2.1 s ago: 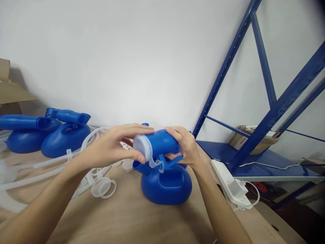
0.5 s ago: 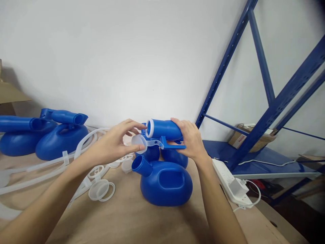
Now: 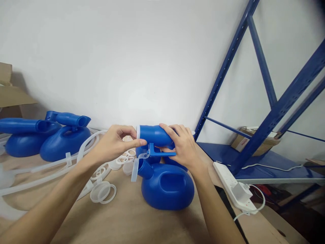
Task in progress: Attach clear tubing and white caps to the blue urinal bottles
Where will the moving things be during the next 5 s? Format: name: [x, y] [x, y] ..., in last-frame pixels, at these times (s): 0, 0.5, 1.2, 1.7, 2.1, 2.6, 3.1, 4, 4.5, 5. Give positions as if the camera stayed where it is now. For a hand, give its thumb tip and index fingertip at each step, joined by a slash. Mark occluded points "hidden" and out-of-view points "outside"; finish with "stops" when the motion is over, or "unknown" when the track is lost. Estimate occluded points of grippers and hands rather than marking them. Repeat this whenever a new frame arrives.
blue funnel receiver with handle: [156, 136] [159, 134] [155, 135] [156, 135] [156, 134] [158, 132] [152, 137] [139, 146] [136, 137] [135, 139]
translucent cap with tether: [135, 169] [136, 164] [134, 162] [134, 161] [135, 161] [138, 166] [127, 149] hidden hidden hidden
white plastic ring: [138, 134] [130, 152] [126, 184] stops
long clear tube with grey connector: hidden hidden hidden hidden hidden hidden hidden [171, 147] [166, 139] [165, 141]
left hand: [148, 140]/[136, 145] [129, 151]/[124, 151] [150, 147]/[148, 144] [145, 143]/[140, 146] [149, 145]/[147, 142] [147, 143]/[138, 141] [136, 126]/[136, 131] [137, 151]/[137, 132] [137, 139]/[131, 127] [139, 140]/[133, 129]
right hand: [161, 143]/[158, 124] [162, 142]/[162, 123] [158, 142]/[159, 124] [156, 142]/[159, 124] [157, 140]/[160, 123] [159, 140]/[161, 123] [157, 144]/[160, 128] [161, 149]/[158, 133] [162, 141]/[155, 127] [163, 144]/[157, 123]

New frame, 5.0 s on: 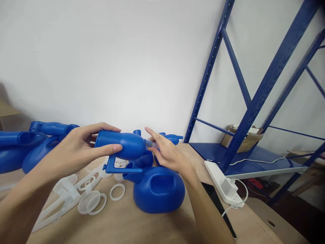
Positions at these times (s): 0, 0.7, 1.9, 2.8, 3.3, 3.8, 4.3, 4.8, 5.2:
blue funnel receiver with handle: [121, 144] [120, 144] [123, 144] [159, 168] stops
long clear tube with grey connector: [151, 144] [154, 143] [178, 144] [180, 153] [118, 141] [102, 147] [126, 136] [2, 89] outside
left hand: [124, 145]/[120, 135] [120, 147]/[116, 133] [129, 150]/[122, 133] [148, 179]/[151, 163] [71, 171]/[70, 168] [62, 161]/[63, 163] [41, 134]/[48, 134] outside outside
right hand: [150, 147]/[143, 127] [148, 147]/[142, 136] [167, 146]/[170, 149] [174, 180]/[170, 173] [190, 158]/[193, 160] [204, 128]/[202, 128] [202, 108]/[203, 100] [148, 98]/[149, 95] [57, 174]/[59, 163]

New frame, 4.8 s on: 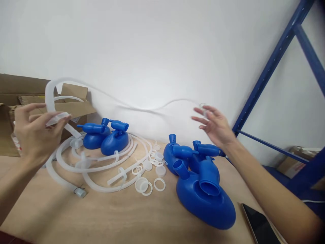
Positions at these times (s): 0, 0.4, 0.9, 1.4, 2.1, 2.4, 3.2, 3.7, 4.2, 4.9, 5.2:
blue funnel receiver with handle: [208, 176] [208, 176] [208, 176] [208, 176] [208, 176] [201, 175] [192, 179] [194, 179] [197, 175] stops
white plastic ring: [159, 184] [159, 184] [159, 184] [159, 184] [159, 184] [160, 185] [156, 173] [160, 166] [165, 169] [167, 167] [168, 167]
blue urinal bottle: [205, 201] [205, 201] [205, 201] [205, 201] [194, 196] [191, 195] [181, 201] [185, 200] [189, 195] stops
long clear tube with grey connector: [137, 108] [89, 111] [66, 144] [91, 189] stops
left hand: [71, 116]/[64, 111] [86, 150]/[86, 151] [95, 174]/[96, 172] [87, 222]/[97, 207] [156, 194]/[161, 181] [158, 182]/[163, 180] [171, 159]/[168, 165] [169, 166]/[166, 160] [165, 162]/[170, 162] [172, 158]/[175, 160] [174, 158]/[177, 162]
right hand: [202, 112]/[201, 108] [136, 159]/[133, 151] [114, 198]/[106, 172] [184, 243]/[182, 241] [206, 183]/[199, 175] [202, 179]/[197, 174] [195, 185]/[189, 178] [198, 185]/[191, 178] [201, 181]/[195, 174] stops

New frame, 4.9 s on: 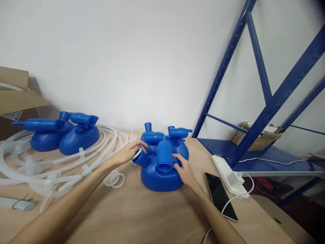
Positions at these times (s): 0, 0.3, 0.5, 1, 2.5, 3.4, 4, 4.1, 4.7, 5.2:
blue funnel receiver with handle: [164, 156] [164, 156] [165, 156] [164, 157] [167, 164] [162, 186] [160, 164] [153, 163] [136, 158] [137, 156]
white plastic ring: [137, 155] [138, 154] [138, 154] [138, 156] [140, 167] [138, 164] [134, 161] [134, 161] hidden hidden
white plastic ring: [108, 164] [108, 164] [108, 164] [108, 164] [108, 164] [108, 164] [106, 160] [106, 161] [130, 154] [130, 155]
blue urinal bottle: [162, 176] [162, 176] [163, 176] [162, 177] [162, 186] [154, 186] [160, 186] [161, 186] [157, 190] [158, 190]
left hand: [143, 145]/[147, 147] [144, 145]/[149, 148] [143, 147]/[148, 150] [137, 152]/[142, 156] [148, 168]/[149, 165] [150, 169]/[147, 156] [107, 168]/[110, 168] [108, 168]/[112, 165] [127, 162]/[128, 157] [128, 165]/[130, 166]
right hand: [173, 161]/[169, 156] [173, 161]/[169, 156] [173, 161]/[169, 156] [174, 161]/[169, 156] [162, 171]/[171, 143] [166, 182]/[164, 174] [152, 174]/[159, 148] [148, 171]/[154, 147] [125, 168]/[136, 157] [127, 165]/[135, 153]

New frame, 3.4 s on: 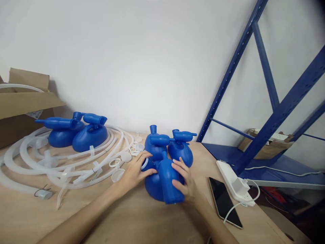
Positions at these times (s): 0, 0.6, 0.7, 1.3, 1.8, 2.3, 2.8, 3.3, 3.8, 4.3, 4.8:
blue funnel receiver with handle: [170, 180] [170, 161] [164, 160] [149, 157] [149, 156] [151, 156] [148, 164] [154, 153] [163, 165] [165, 159] [164, 156]
white plastic ring: [145, 163] [141, 161] [141, 161] hidden hidden hidden hidden hidden [142, 159] [141, 159] [140, 155]
white plastic ring: [115, 163] [113, 158] [113, 159] [138, 153] [138, 154] [139, 154] [140, 162] [148, 150] [161, 169] [165, 163] [168, 165]
blue urinal bottle: [159, 184] [166, 185] [166, 184] [163, 188] [164, 188] [164, 188] [165, 188] [168, 186] [170, 187] [168, 181] [163, 176]
left hand: [155, 169]/[153, 156] [114, 166]/[116, 167] [115, 166]/[119, 164] [136, 160]/[136, 156] [136, 163]/[137, 164] [137, 163]/[139, 153] [140, 171]/[142, 153] [142, 174]/[141, 150] [142, 165]/[140, 169] [141, 165]/[137, 170] [127, 153]/[128, 147]
right hand: [170, 182]/[169, 174] [158, 174]/[164, 150] [154, 171]/[159, 148] [133, 166]/[143, 156] [135, 163]/[142, 153] [137, 160]/[142, 153] [141, 149]/[139, 158] [151, 149]/[145, 144] [162, 182]/[153, 161] [170, 159]/[155, 156] [160, 172]/[163, 143]

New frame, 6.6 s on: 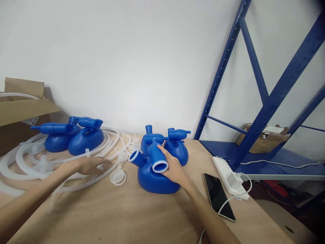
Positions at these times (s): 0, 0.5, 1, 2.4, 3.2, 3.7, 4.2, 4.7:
long clear tube with white cap: [112, 161] [106, 150] [118, 156] [122, 156] [123, 155] [124, 156] [123, 156] [121, 156]
left hand: [101, 171]/[111, 163] [116, 131]/[120, 135] [133, 144]/[139, 141] [141, 155]/[144, 150] [141, 153]/[139, 145] [146, 160]/[149, 155] [146, 159]/[148, 157] [147, 161]/[147, 160]
right hand: [155, 168]/[156, 144] [156, 172]/[156, 144] [156, 171]/[157, 146] [155, 176]/[158, 148] [157, 176]/[158, 147] stops

